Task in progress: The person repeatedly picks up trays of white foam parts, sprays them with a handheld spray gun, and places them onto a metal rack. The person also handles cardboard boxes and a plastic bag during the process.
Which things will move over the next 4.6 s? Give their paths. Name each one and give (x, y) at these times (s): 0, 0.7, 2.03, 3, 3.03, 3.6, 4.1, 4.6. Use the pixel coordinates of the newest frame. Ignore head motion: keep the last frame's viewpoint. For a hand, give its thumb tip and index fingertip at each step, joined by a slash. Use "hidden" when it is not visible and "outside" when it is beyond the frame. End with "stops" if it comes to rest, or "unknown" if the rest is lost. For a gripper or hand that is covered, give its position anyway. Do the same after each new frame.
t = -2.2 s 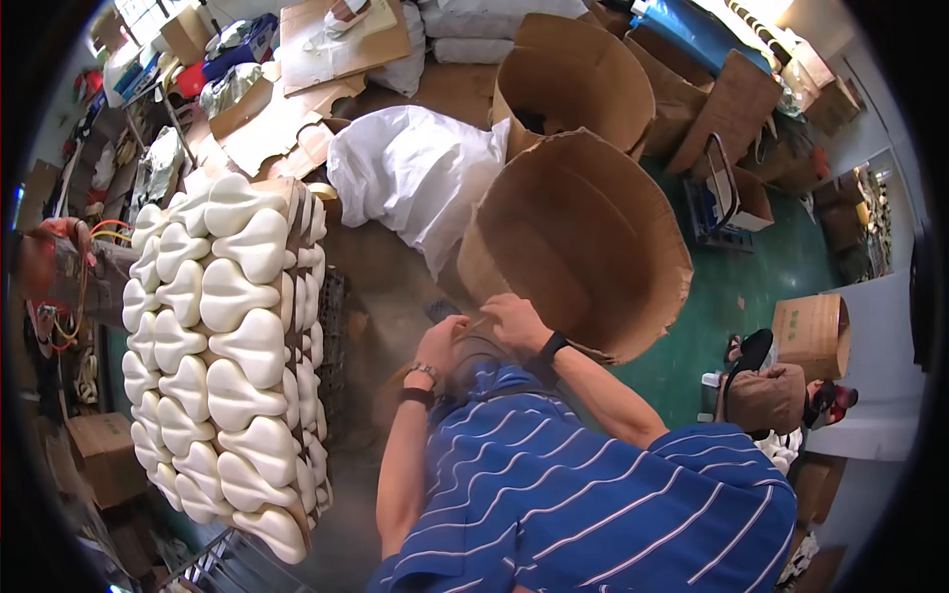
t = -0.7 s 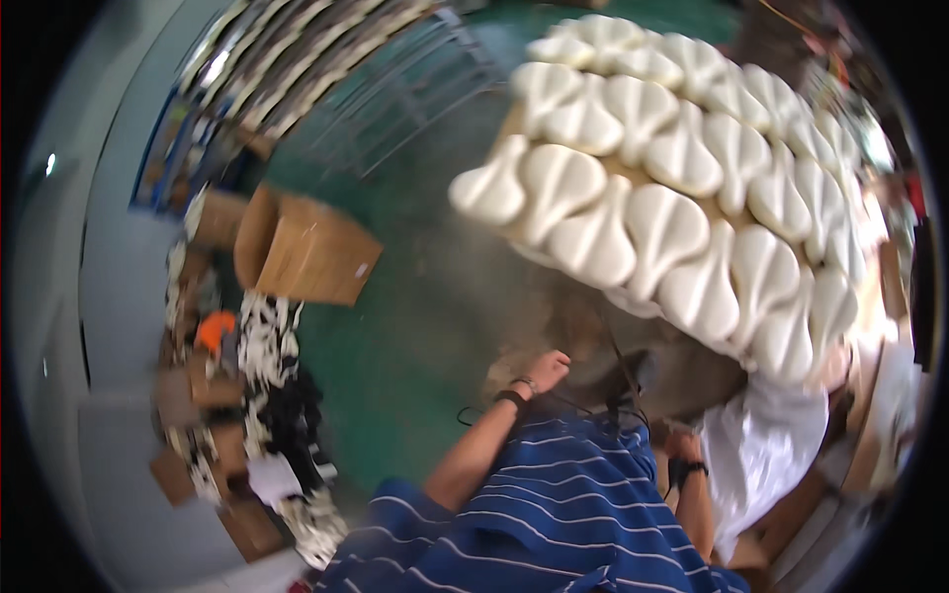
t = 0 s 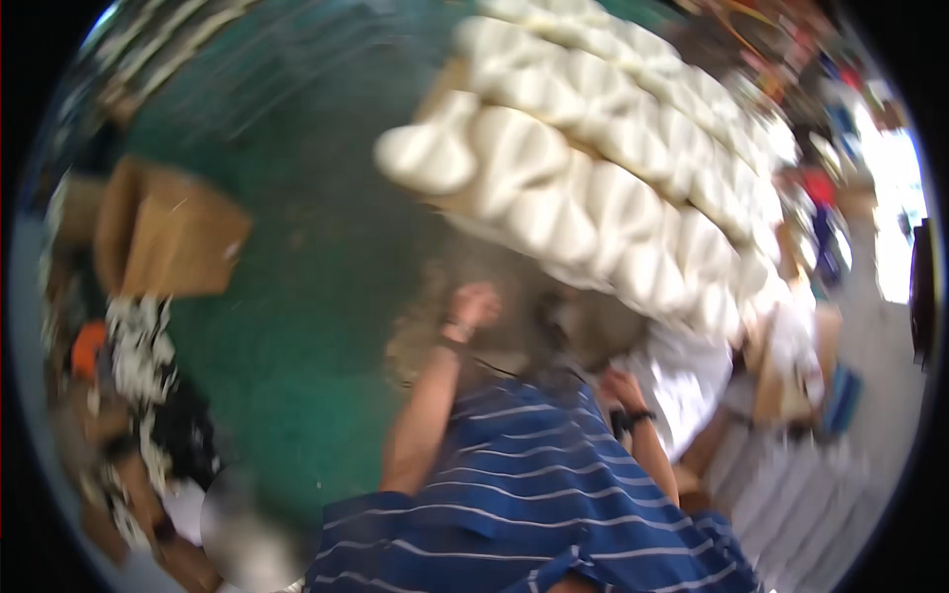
wooden tray of white foam saddles: (593, 163) (606, 175) (598, 174) (599, 174) (598, 173) (591, 168) (568, 158) (586, 160)
left hand: (493, 292)/(496, 288) (498, 263)/(497, 254) (487, 263)/(489, 253) (466, 259)/(458, 255) (466, 258)/(459, 254) (475, 256)/(472, 255) (475, 262)/(475, 263) (492, 261)/(485, 261)
right hand: (607, 377)/(602, 375) (707, 357)/(699, 356) (712, 346)/(718, 350) (711, 346)/(724, 343) (711, 346)/(726, 343) (714, 345)/(712, 343) (718, 346)/(707, 345) (738, 353)/(723, 349)

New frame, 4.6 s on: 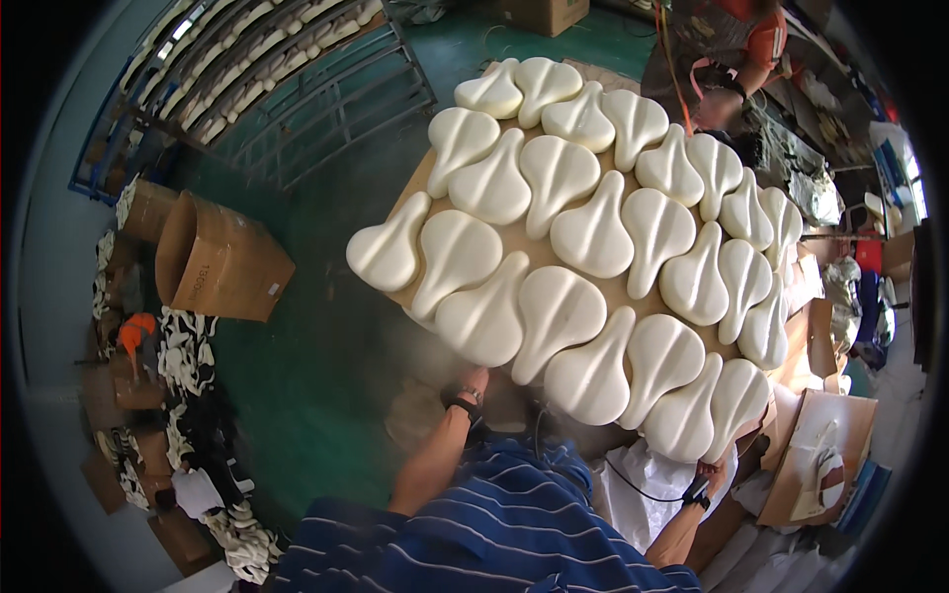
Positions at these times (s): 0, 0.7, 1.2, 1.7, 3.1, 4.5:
wooden tray of white foam saddles: (586, 245) (559, 251) (515, 244) (378, 162) (324, 113) (299, 112)
left hand: (471, 353)/(467, 350) (455, 351)/(459, 334) (396, 339)/(408, 333) (309, 263)/(318, 254) (283, 196)/(289, 196) (228, 166)/(234, 166)
right hand: (718, 452)/(703, 446) (757, 497)/(764, 489) (759, 515)/(771, 499) (704, 414)/(704, 396) (472, 312)/(510, 304) (320, 201)/(323, 204)

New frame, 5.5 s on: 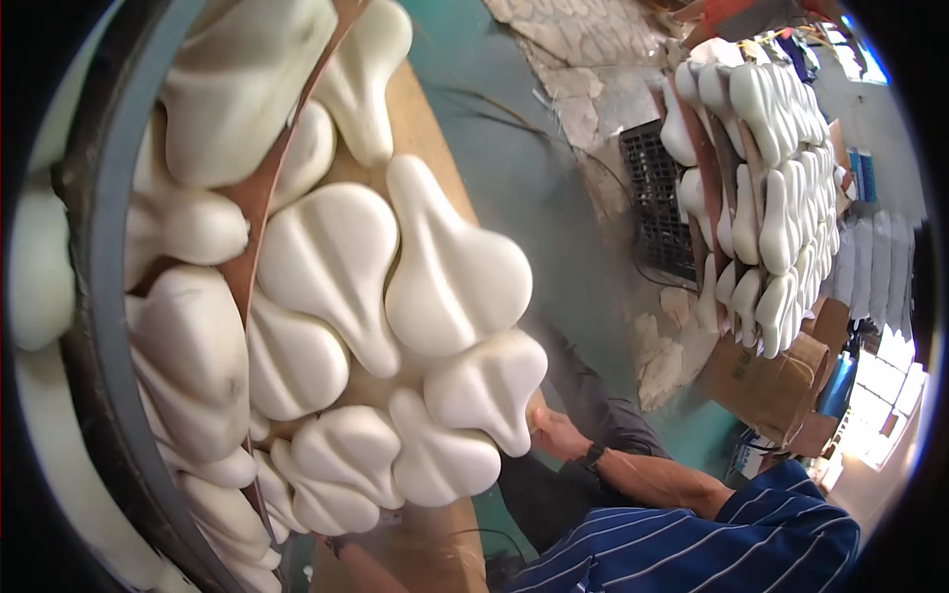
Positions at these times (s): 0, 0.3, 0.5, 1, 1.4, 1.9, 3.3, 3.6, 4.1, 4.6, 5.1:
wooden tray of white foam saddles: (371, 304) (371, 325) (368, 317) (338, 241) (393, 437) stops
large rounded open cardboard box: (764, 381) (764, 381) (764, 381) (764, 381) (764, 381) (764, 381) (791, 391) (768, 427) (778, 401) stops
metal spray gun with green nozzle: hidden hidden hidden hidden hidden hidden hidden hidden (754, 464) (783, 445) (874, 417)
pair of yellowish spray hoses: hidden hidden hidden hidden hidden hidden (807, 390) (793, 424) (808, 465) (779, 466) (783, 478)
left hand: (299, 505)/(304, 495) (301, 500)/(304, 490) (299, 496)/(301, 487) (299, 445)/(292, 440) (399, 342)/(399, 340) (530, 422)/(528, 416) (805, 396)/(807, 383) (795, 426)/(790, 420) (859, 478)/(855, 474) (826, 490)/(825, 485) (758, 454)/(747, 454)
right hand: (537, 413)/(519, 411) (527, 436)/(511, 435) (527, 421)/(512, 418) (469, 129)/(447, 132) (404, 99)/(423, 84) (694, 410)/(690, 388) (772, 441)/(770, 443) (747, 471)/(746, 469) (771, 450)/(754, 449) (780, 449)/(779, 449) (863, 428)/(864, 424)

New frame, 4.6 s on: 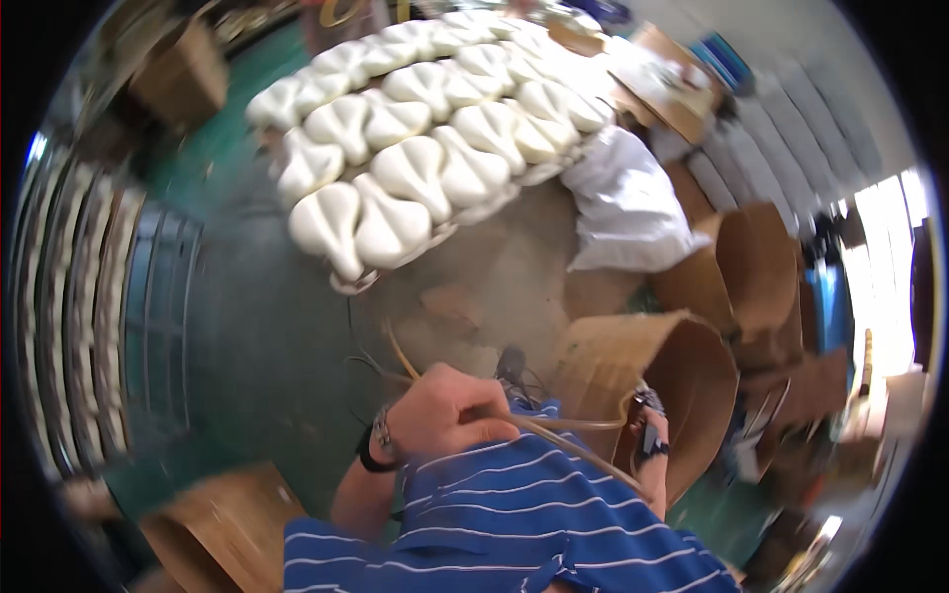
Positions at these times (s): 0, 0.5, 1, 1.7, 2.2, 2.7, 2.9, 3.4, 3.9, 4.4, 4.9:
metal spray gun with green nozzle: (647, 403) (683, 223) (469, 294) (413, 327) (425, 279) (486, 257) (537, 202) (591, 202) (618, 219) (627, 152) (641, 123)
pair of yellowish spray hoses: (534, 425) (442, 426) (395, 416) (400, 380) (414, 370) (439, 344) (466, 326) (516, 305) (529, 301) (565, 266) (605, 225)
left hand: (509, 434)/(495, 419) (378, 389)/(364, 391) (378, 394)/(367, 402) (413, 387)/(408, 391) (434, 382)/(419, 390) (453, 367)/(435, 379) (471, 356)/(453, 368) (520, 336)/(500, 352) (527, 333)/(505, 345) (552, 301)/(531, 319) (589, 274)/(570, 294)
right hand: (641, 410)/(642, 411) (669, 266)/(673, 257) (518, 329)/(445, 261) (452, 336)/(370, 286) (469, 303)/(385, 250) (516, 272)/(448, 212) (561, 225)/(507, 174) (607, 213)/(555, 174) (639, 236)/(585, 187) (651, 178)/(600, 133) (655, 134)/(617, 97)

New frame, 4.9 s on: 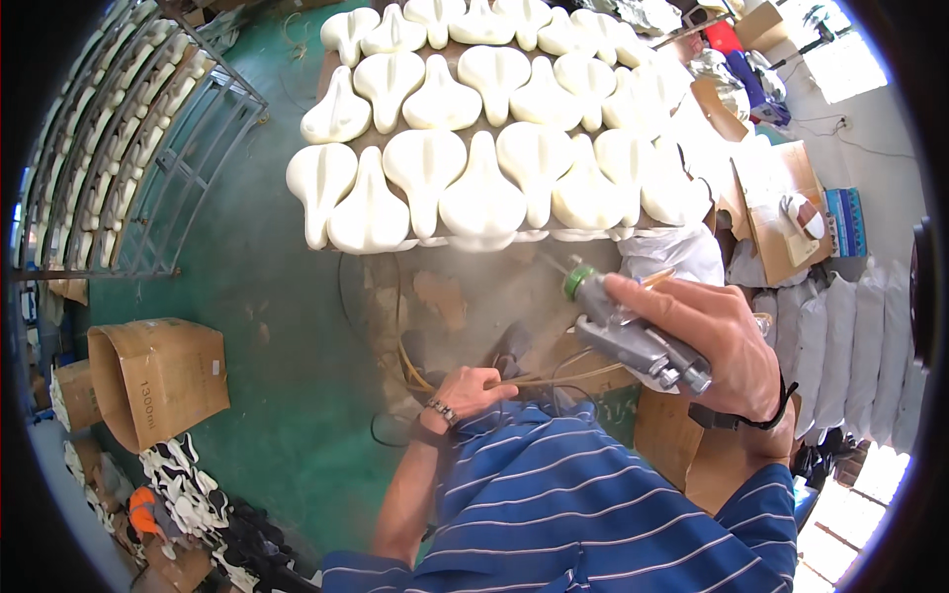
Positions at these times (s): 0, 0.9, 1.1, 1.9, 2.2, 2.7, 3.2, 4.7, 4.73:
metal spray gun with green nozzle: (633, 329) (729, 339) (713, 377) (770, 335) (772, 317) (769, 292) (789, 296) (813, 321) (811, 324)
pair of yellowish spray hoses: (534, 380) (602, 386) (590, 396) (655, 361) (664, 349) (665, 345) (682, 343) (720, 338) (722, 338)
left hand: (517, 391)/(492, 392) (569, 394)/(541, 394) (567, 401)/(538, 399) (622, 376)/(593, 375) (626, 368)/(598, 368) (622, 365)/(594, 369) (637, 364)/(608, 365) (676, 359)/(649, 362) (679, 359)/(653, 362)
right hand: (648, 352)/(623, 270) (727, 371)/(724, 303) (717, 407)/(708, 335) (773, 356)/(766, 297) (774, 340)/(768, 279) (767, 324)/(766, 257) (787, 328)/(787, 266) (812, 340)/(813, 291) (810, 344)/(810, 295)

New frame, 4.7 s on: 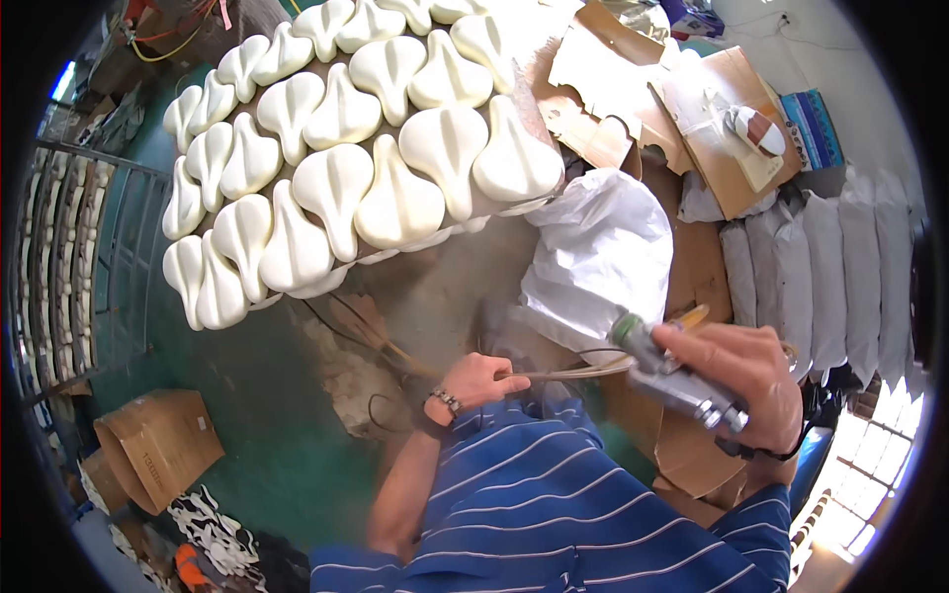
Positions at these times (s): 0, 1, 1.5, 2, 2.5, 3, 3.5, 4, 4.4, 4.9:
metal spray gun with green nozzle: (676, 374) (687, 297) (733, 301) (741, 329) (736, 350) (727, 385) (595, 551) (516, 533) (501, 506) hidden
pair of yellowish spray hoses: (544, 374) (572, 364) (590, 362) (598, 362) (599, 363) (578, 384) (440, 475) (424, 436) (464, 373) hidden
left hand: (528, 383)/(501, 386) (541, 378)/(512, 382) (545, 375)/(516, 380) (548, 375)/(517, 378) (547, 376)/(519, 379) (535, 391)/(507, 391) (378, 400)/(368, 402) (332, 435)/(326, 429) (391, 435)/(404, 419) (333, 328)/(343, 322)
right hand: (681, 404)/(669, 320) (691, 339)/(681, 254) (734, 333)/(732, 262) (742, 352)/(744, 287) (736, 375)/(739, 304) (720, 414)/(735, 342) (574, 562)/(611, 536) (534, 537)/(527, 538) (518, 516)/(518, 515) (547, 391)/(551, 384)

